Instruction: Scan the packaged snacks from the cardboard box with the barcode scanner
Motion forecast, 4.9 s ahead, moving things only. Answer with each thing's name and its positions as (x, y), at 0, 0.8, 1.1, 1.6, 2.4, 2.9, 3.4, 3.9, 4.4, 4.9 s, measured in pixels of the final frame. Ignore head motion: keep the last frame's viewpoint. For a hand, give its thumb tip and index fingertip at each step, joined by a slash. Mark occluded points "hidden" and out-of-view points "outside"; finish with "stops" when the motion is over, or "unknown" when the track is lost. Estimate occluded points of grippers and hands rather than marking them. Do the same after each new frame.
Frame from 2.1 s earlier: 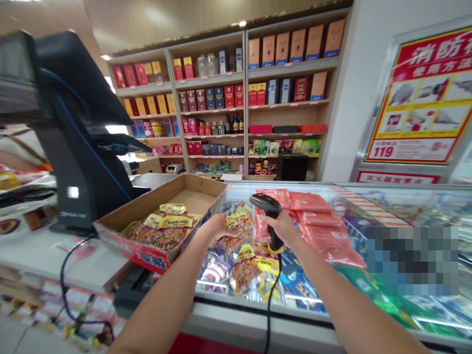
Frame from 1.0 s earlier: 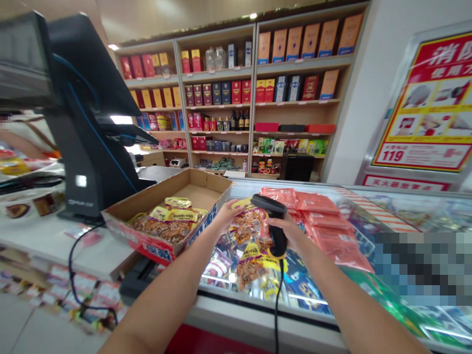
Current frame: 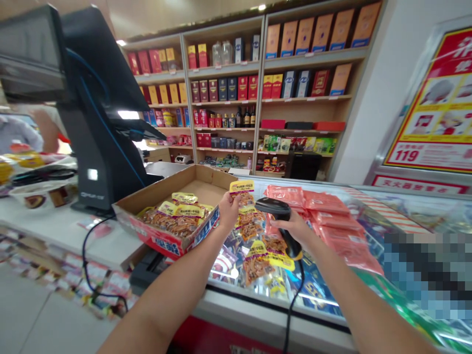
black handheld barcode scanner: (281, 220) (281, 221) (273, 217) (252, 205) (280, 216) (282, 218) (283, 216) (276, 215) (252, 202) (283, 209)
yellow-topped snack packet: (242, 194) (241, 192) (240, 183) (196, 207) (196, 207) (196, 207) (196, 207) (196, 207) hidden hidden
yellow-topped snack packet: (249, 215) (249, 215) (249, 215) (249, 209) (249, 201) (242, 192) (243, 191) (243, 185) (187, 209) (187, 209)
left hand: (241, 194)/(239, 195) (240, 194)/(238, 195) (235, 185)/(234, 185) (203, 184)/(203, 173) (250, 208)/(243, 200) (243, 196)/(240, 192) (243, 196)/(240, 192) (240, 191)/(239, 187) (186, 183)/(169, 165) (255, 206)/(245, 206)
right hand: (269, 222)/(275, 221) (269, 222)/(274, 220) (261, 219)/(263, 217) (239, 208)/(243, 208) (269, 217)/(272, 216) (270, 218)/(273, 217) (271, 216)/(274, 216) (264, 215)/(267, 214) (238, 203)/(244, 204) (270, 207)/(273, 209)

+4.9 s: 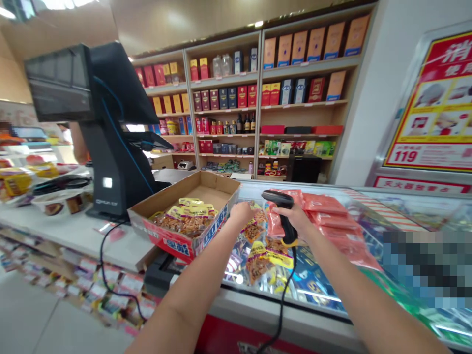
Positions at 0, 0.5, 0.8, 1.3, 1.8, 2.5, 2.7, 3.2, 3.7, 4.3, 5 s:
black handheld barcode scanner: (283, 210) (285, 219) (284, 219) (285, 218) (284, 218) (284, 219) (285, 219) (283, 217) (251, 201) (281, 210) (287, 220)
yellow-topped snack packet: (256, 215) (258, 212) (255, 214) (256, 210) (257, 202) (257, 202) (257, 202) (255, 200) (193, 214) stops
yellow-topped snack packet: (252, 231) (252, 231) (252, 231) (252, 231) (252, 231) (252, 231) (252, 231) (252, 231) (252, 231) (248, 240) (253, 205)
left hand: (258, 209)/(248, 209) (260, 221)/(256, 210) (256, 220)/(248, 216) (255, 214)/(249, 210) (260, 206)/(253, 205) (259, 206)/(252, 205) (260, 206)/(252, 205) (258, 203)/(251, 203) (194, 185)/(181, 173) (249, 251)/(248, 227) (257, 209)/(246, 210)
right hand: (271, 209)/(274, 211) (274, 216)/(280, 220) (274, 217)/(277, 220) (275, 216)/(280, 219) (273, 218)/(278, 222) (273, 219)/(276, 221) (274, 218)/(278, 221) (272, 218)/(276, 219) (239, 203)/(242, 204) (270, 210)/(272, 212) (275, 218)/(278, 220)

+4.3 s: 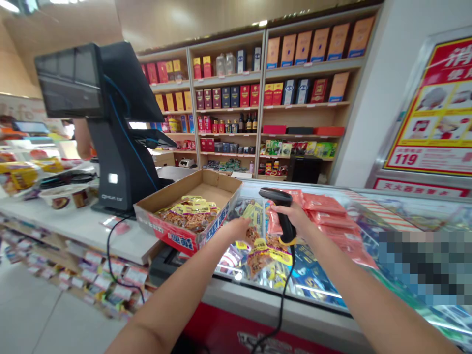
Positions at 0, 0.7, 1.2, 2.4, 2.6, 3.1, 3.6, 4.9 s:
black handheld barcode scanner: (282, 208) (287, 217) (284, 219) (246, 203) (248, 206) (309, 233) (313, 240) (275, 218)
yellow-topped snack packet: (249, 236) (254, 204) (252, 203) (195, 211) stops
yellow-topped snack packet: (277, 247) (277, 247) (277, 247) (277, 247) (277, 247) (278, 246) hidden (251, 202)
left hand: (250, 247)/(249, 225) (258, 207)/(248, 207) (257, 208)/(248, 208) (188, 180)/(167, 169) (194, 182)/(183, 170) (278, 265)/(287, 250) unknown
right hand: (271, 208)/(274, 210) (276, 216)/(279, 217) (273, 220)/(276, 223) (232, 204)/(237, 203) (235, 207)/(239, 207) (294, 229)/(298, 234) (302, 233)/(304, 237) (266, 217)/(269, 225)

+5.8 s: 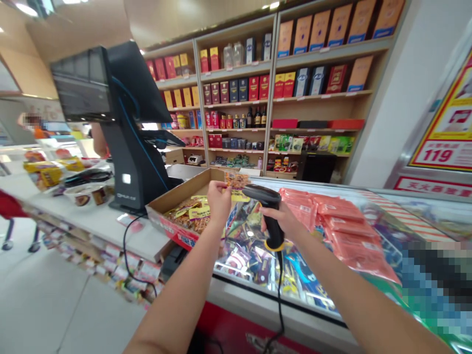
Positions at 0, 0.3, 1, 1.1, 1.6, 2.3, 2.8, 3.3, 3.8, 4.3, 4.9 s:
black handheld barcode scanner: (269, 209) (255, 209) (295, 224) (293, 223) (301, 229) (288, 235) (298, 229) (295, 230) (294, 232) (292, 231) (250, 217)
yellow-topped snack packet: (237, 184) (214, 211) (214, 211) (214, 211) (214, 211) (214, 211) (214, 211) hidden hidden hidden hidden
yellow-topped snack packet: (256, 266) (256, 266) (235, 248) (246, 235) (262, 214) (269, 249) (264, 217) (265, 212) (263, 211) (261, 213) (205, 218)
left hand: (229, 187)/(224, 185) (213, 185)/(206, 176) (228, 264)/(235, 258) (247, 238)/(246, 239) (262, 214)/(259, 208) (270, 235)/(263, 237) (263, 209)/(258, 209) (260, 208)/(255, 202) (257, 210)/(254, 202) (257, 206)/(252, 201) (195, 187)/(192, 174)
right hand: (259, 211)/(258, 212) (244, 209)/(245, 211) (284, 221)/(284, 222) (284, 220)/(282, 221) (293, 225)/(290, 227) (282, 229)/(277, 225) (289, 225)/(289, 230) (284, 229)/(284, 231) (282, 230)/(285, 234) (281, 229)/(283, 232) (240, 218)/(241, 217)

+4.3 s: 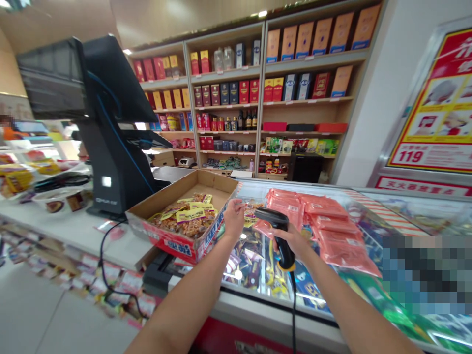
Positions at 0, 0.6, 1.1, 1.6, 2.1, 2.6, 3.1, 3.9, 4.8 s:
black handheld barcode scanner: (279, 231) (236, 218) (310, 223) (312, 227) (312, 228) (313, 228) (275, 214) (281, 218) (300, 220)
yellow-topped snack packet: (249, 214) (188, 224) stops
pink snack packet: hidden (280, 219) (283, 212) (282, 215) (276, 206) (276, 206) (224, 182) (203, 204) (224, 203)
left hand: (245, 207)/(240, 202) (179, 189)/(176, 175) (276, 216)/(265, 203) (273, 218)/(268, 213) (263, 210)/(259, 206) (263, 209)/(258, 206) (226, 187)/(222, 192) (227, 195)/(219, 192) (274, 212)/(269, 207)
right hand: (268, 229)/(270, 233) (226, 219)/(227, 218) (298, 219)/(302, 229) (301, 224)/(306, 235) (301, 226)/(305, 234) (301, 226)/(305, 236) (264, 215)/(267, 216) (270, 218)/(273, 219) (290, 218)/(290, 219)

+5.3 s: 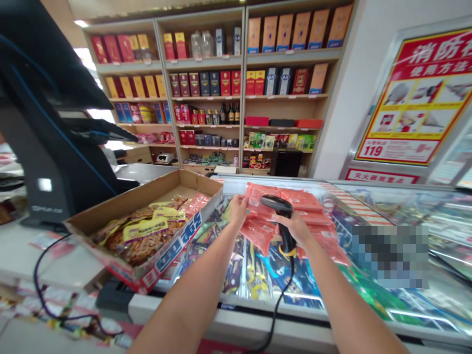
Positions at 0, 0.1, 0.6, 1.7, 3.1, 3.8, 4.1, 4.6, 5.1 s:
black handheld barcode scanner: (282, 218) (283, 218) (279, 222) (231, 207) (276, 223) (276, 223) (276, 224) (264, 217) (234, 207)
pink snack packet: (260, 198) (257, 195) (254, 194) (189, 195) (190, 204) stops
pink snack packet: (258, 232) (258, 232) (258, 232) (258, 232) hidden (242, 206) (242, 205) (230, 192) (179, 201)
left hand: (246, 199)/(246, 202) (244, 197)/(244, 200) (241, 199)/(242, 201) (193, 186)/(189, 181) unknown
right hand: (272, 215)/(274, 218) (272, 216)/(273, 218) (267, 221)/(271, 224) (219, 208)/(224, 210) (266, 220)/(269, 224) (266, 221)/(265, 222) (266, 222)/(267, 224) (254, 215)/(255, 218) (224, 207)/(226, 210)

